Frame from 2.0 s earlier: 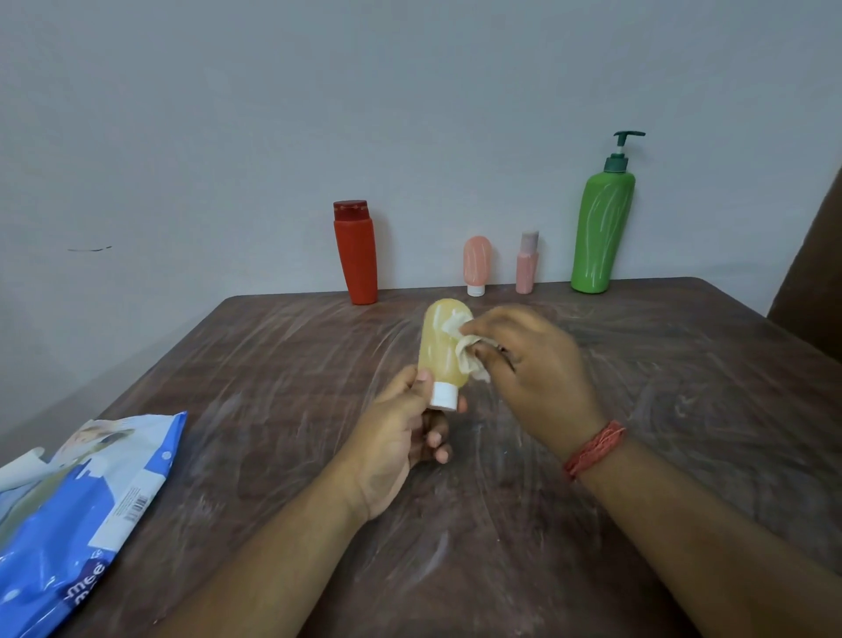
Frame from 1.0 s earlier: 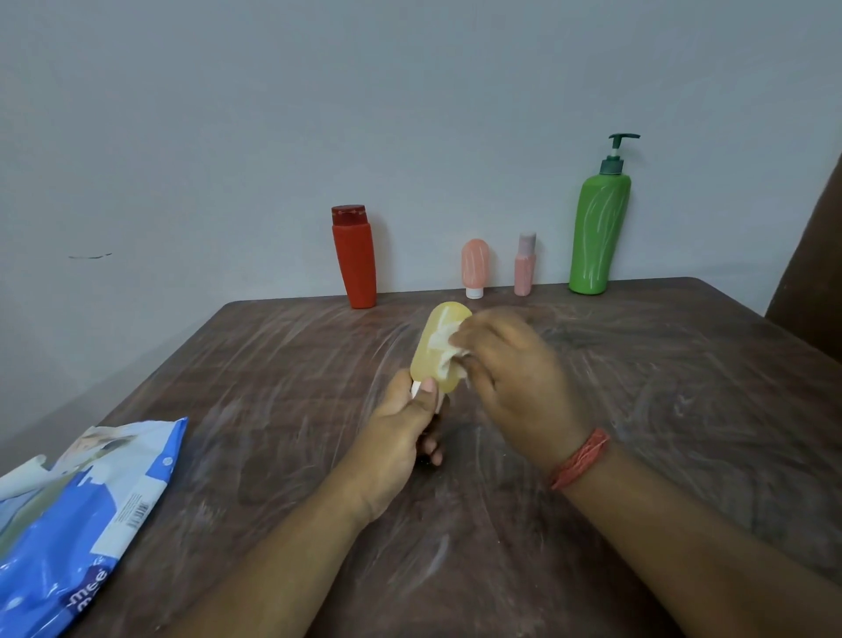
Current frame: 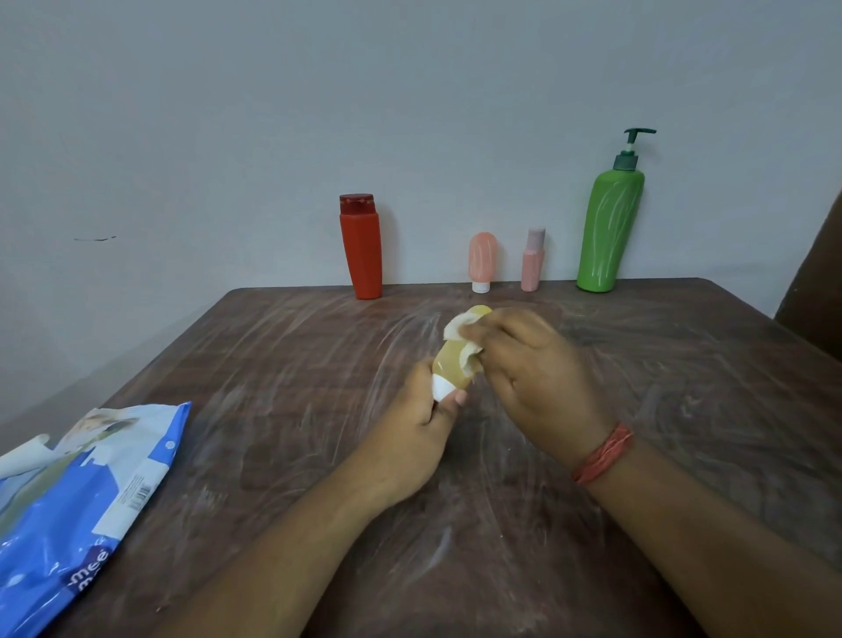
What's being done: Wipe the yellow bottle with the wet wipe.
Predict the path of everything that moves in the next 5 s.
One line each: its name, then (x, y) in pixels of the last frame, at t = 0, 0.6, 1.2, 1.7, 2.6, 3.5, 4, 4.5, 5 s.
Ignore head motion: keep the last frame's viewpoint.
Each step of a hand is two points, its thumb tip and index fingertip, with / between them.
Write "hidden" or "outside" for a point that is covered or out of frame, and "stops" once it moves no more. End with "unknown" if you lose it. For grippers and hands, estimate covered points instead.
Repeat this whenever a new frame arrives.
yellow squeeze bottle with white cap: (457, 355) (449, 330) (443, 327) (437, 327) (428, 327) (453, 346) (458, 355) (463, 347) (488, 374)
crumpled white wet wipe: (464, 334) (445, 363) (451, 368) (446, 350) (446, 355) (459, 347) (452, 347) (467, 337) (500, 347)
left hand: (462, 385)/(464, 370) (452, 371)/(456, 362) (441, 363)/(451, 361) (439, 364)/(454, 373) (428, 364)/(444, 370) (450, 384)/(452, 362) (457, 385)/(460, 372) (459, 378)/(463, 370) (469, 398)/(472, 397)
right hand: (488, 355)/(465, 330) (465, 370)/(446, 357) (464, 358)/(449, 346) (471, 352)/(453, 338) (466, 361)/(449, 343) (479, 351)/(460, 339) (476, 360)/(453, 347) (488, 341)/(465, 337) (505, 341)/(480, 339)

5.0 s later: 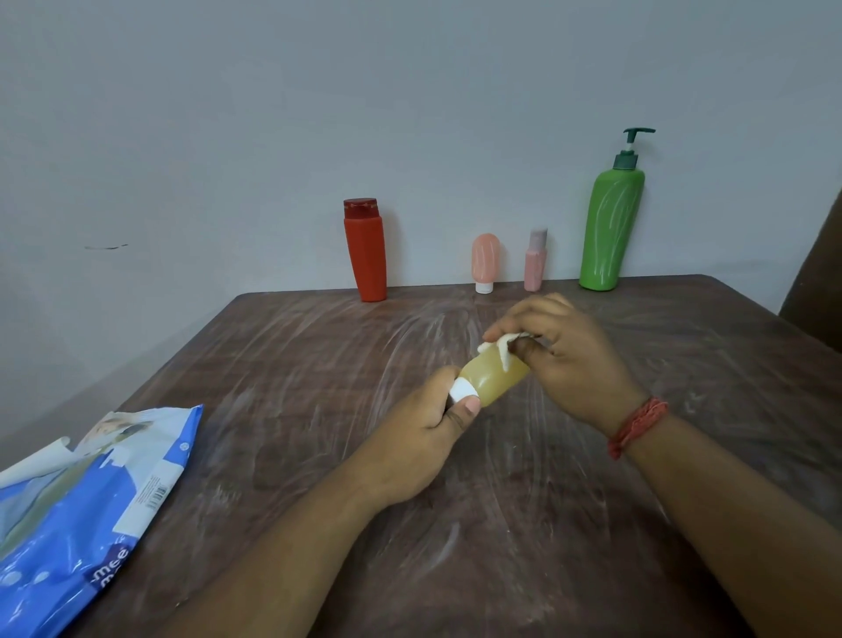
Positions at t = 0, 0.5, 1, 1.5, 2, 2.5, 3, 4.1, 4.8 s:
yellow squeeze bottle with white cap: (492, 372) (469, 324) (453, 325) (450, 322) (437, 322) (410, 321) (420, 319) (425, 330) (421, 364)
crumpled white wet wipe: (504, 346) (523, 302) (484, 329) (477, 358) (482, 354) (467, 365) (467, 363) (470, 374) (495, 360)
left hand: (475, 396)/(477, 395) (447, 359)/(461, 348) (449, 364)/(461, 372) (444, 360)/(460, 357) (453, 364)/(457, 348) (442, 355)/(440, 342) (446, 359)/(442, 345) (444, 367)/(437, 348) (446, 391)/(409, 378)
right hand: (509, 341)/(484, 338) (516, 311)/(499, 300) (477, 330)/(482, 356) (459, 361)/(458, 344) (464, 353)/(478, 329) (455, 370)/(455, 353) (453, 372)/(455, 349) (450, 372)/(459, 331) (482, 360)/(492, 328)

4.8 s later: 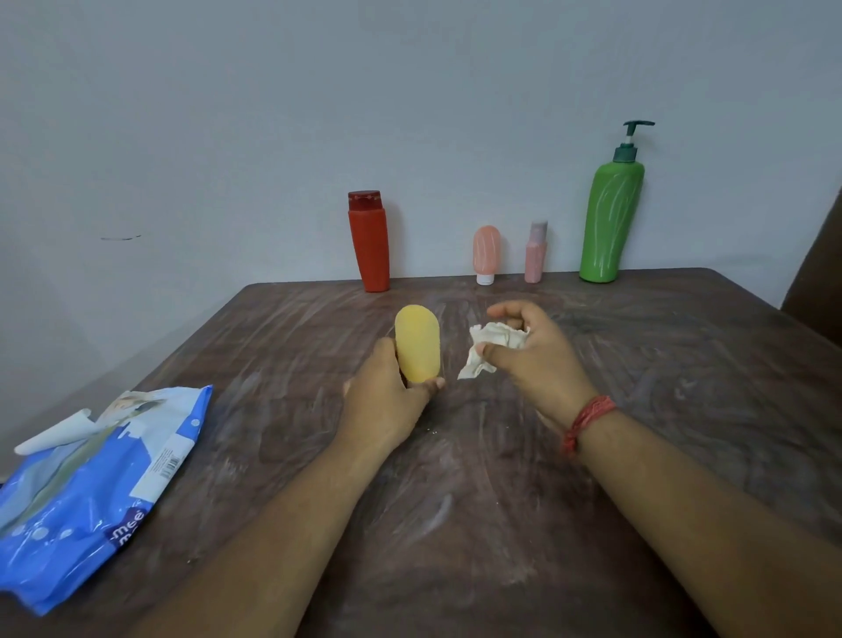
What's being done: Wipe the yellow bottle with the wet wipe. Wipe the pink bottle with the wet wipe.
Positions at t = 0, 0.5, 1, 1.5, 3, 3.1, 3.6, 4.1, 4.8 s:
yellow squeeze bottle with white cap: (418, 349) (419, 353) (422, 293) (432, 257) (443, 262) (438, 260) (439, 255) stops
crumpled white wet wipe: (489, 345) (509, 328) (498, 284) (507, 267) (553, 287) (548, 286) (521, 291) stops
left hand: (442, 374)/(407, 362) (439, 384)/(412, 368) (443, 318)/(409, 307) (446, 281)/(417, 269) (450, 282)/(432, 276) (443, 277)/(425, 271) (453, 277)/(421, 267) (438, 276)/(418, 265) (438, 276)/(419, 265)
right hand: (477, 345)/(487, 314) (502, 332)/(508, 332) (494, 287)/(501, 291) (503, 267)/(507, 267) (545, 286)/(549, 288) (541, 285)/(543, 286) (512, 290)/(515, 292) stops

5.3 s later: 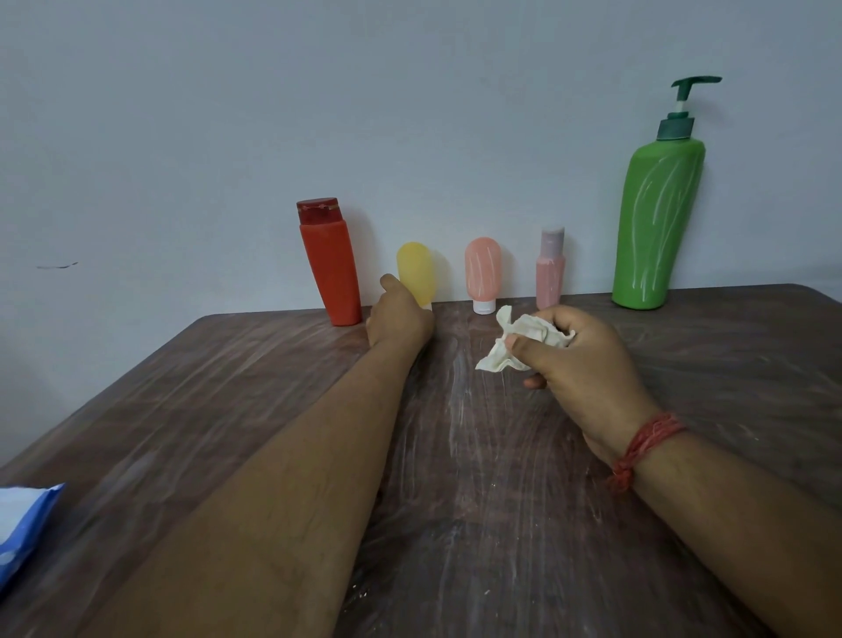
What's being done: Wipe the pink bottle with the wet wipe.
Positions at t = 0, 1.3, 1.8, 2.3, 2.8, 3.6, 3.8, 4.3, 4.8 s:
pink squeeze bottle with white cap: (483, 274) (495, 272) (439, 369) (361, 426) (425, 451) (431, 448) (454, 467) (430, 437) (399, 438)
crumpled white wet wipe: (521, 337) (587, 305) (513, 379) (475, 456) (499, 493) (449, 472) (509, 415) (457, 460) (439, 486)
left hand: (423, 304)/(398, 292) (498, 308)/(479, 299) (485, 423)/(429, 388) (394, 480)/(371, 448) (443, 507)/(421, 488) (440, 497)/(431, 491) (453, 507)/(445, 487) (435, 510)/(446, 473) (408, 512)/(425, 474)
right hand: (509, 335)/(511, 333) (578, 304)/(583, 305) (501, 387)/(496, 374) (473, 441)/(480, 438) (471, 446)/(514, 423) (474, 481)/(455, 442) (534, 421)/(517, 388) (493, 469)/(465, 438) (456, 489)/(435, 479)

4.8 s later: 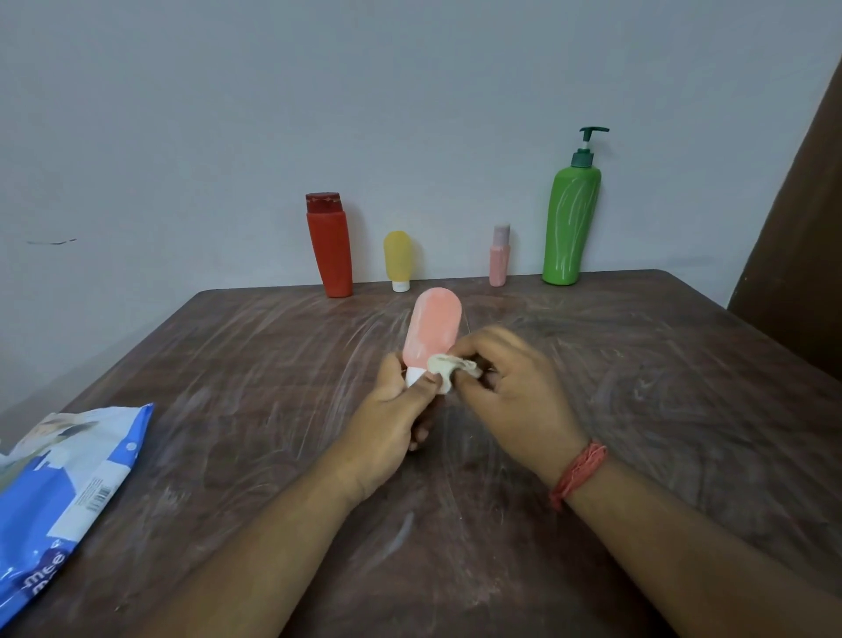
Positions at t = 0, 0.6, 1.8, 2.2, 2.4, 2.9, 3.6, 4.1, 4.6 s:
pink squeeze bottle with white cap: (430, 337) (464, 356) (465, 376) (463, 369) (460, 365) (462, 367) (453, 347) (456, 353) (458, 342)
crumpled white wet wipe: (449, 368) (496, 329) (478, 364) (479, 359) (452, 365) (453, 369) (449, 355) (471, 333) (476, 334)
left hand: (439, 372)/(438, 366) (462, 385)/(450, 373) (445, 390)/(440, 379) (443, 386)/(439, 366) (445, 384)/(441, 365) (447, 385)/(438, 357) (445, 372)/(437, 366) stops
right hand: (457, 371)/(447, 362) (507, 335)/(501, 325) (492, 358)/(474, 349) (493, 355)/(477, 342) (466, 367)/(452, 348) (468, 367)/(452, 350) (472, 359)/(462, 345) (486, 339)/(479, 326) (496, 341)/(483, 327)

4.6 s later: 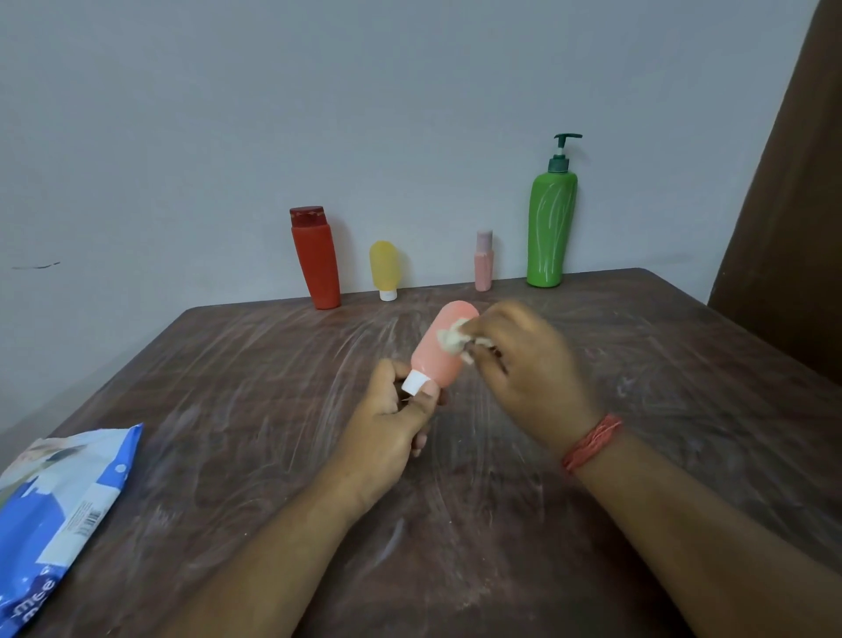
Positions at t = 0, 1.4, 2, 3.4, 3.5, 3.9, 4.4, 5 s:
pink squeeze bottle with white cap: (441, 349) (429, 338) (452, 351) (416, 339) (424, 341) (461, 363) (451, 352) (445, 359)
crumpled white wet wipe: (458, 339) (462, 335) (498, 306) (429, 377) (428, 376) (503, 309) (485, 318) (455, 333)
left hand: (432, 381)/(429, 380) (429, 376)/(429, 381) (444, 390)/(437, 390) (406, 363)/(408, 368) (414, 371)/(416, 372) (439, 380)/(439, 388) (416, 377)/(425, 387) (419, 373)/(433, 388)
right hand: (477, 345)/(464, 333) (464, 346)/(458, 334) (491, 316)/(489, 308) (429, 384)/(430, 383) (432, 382)/(428, 376) (502, 319)/(496, 304) (503, 324)/(487, 308) (478, 349)/(451, 319)

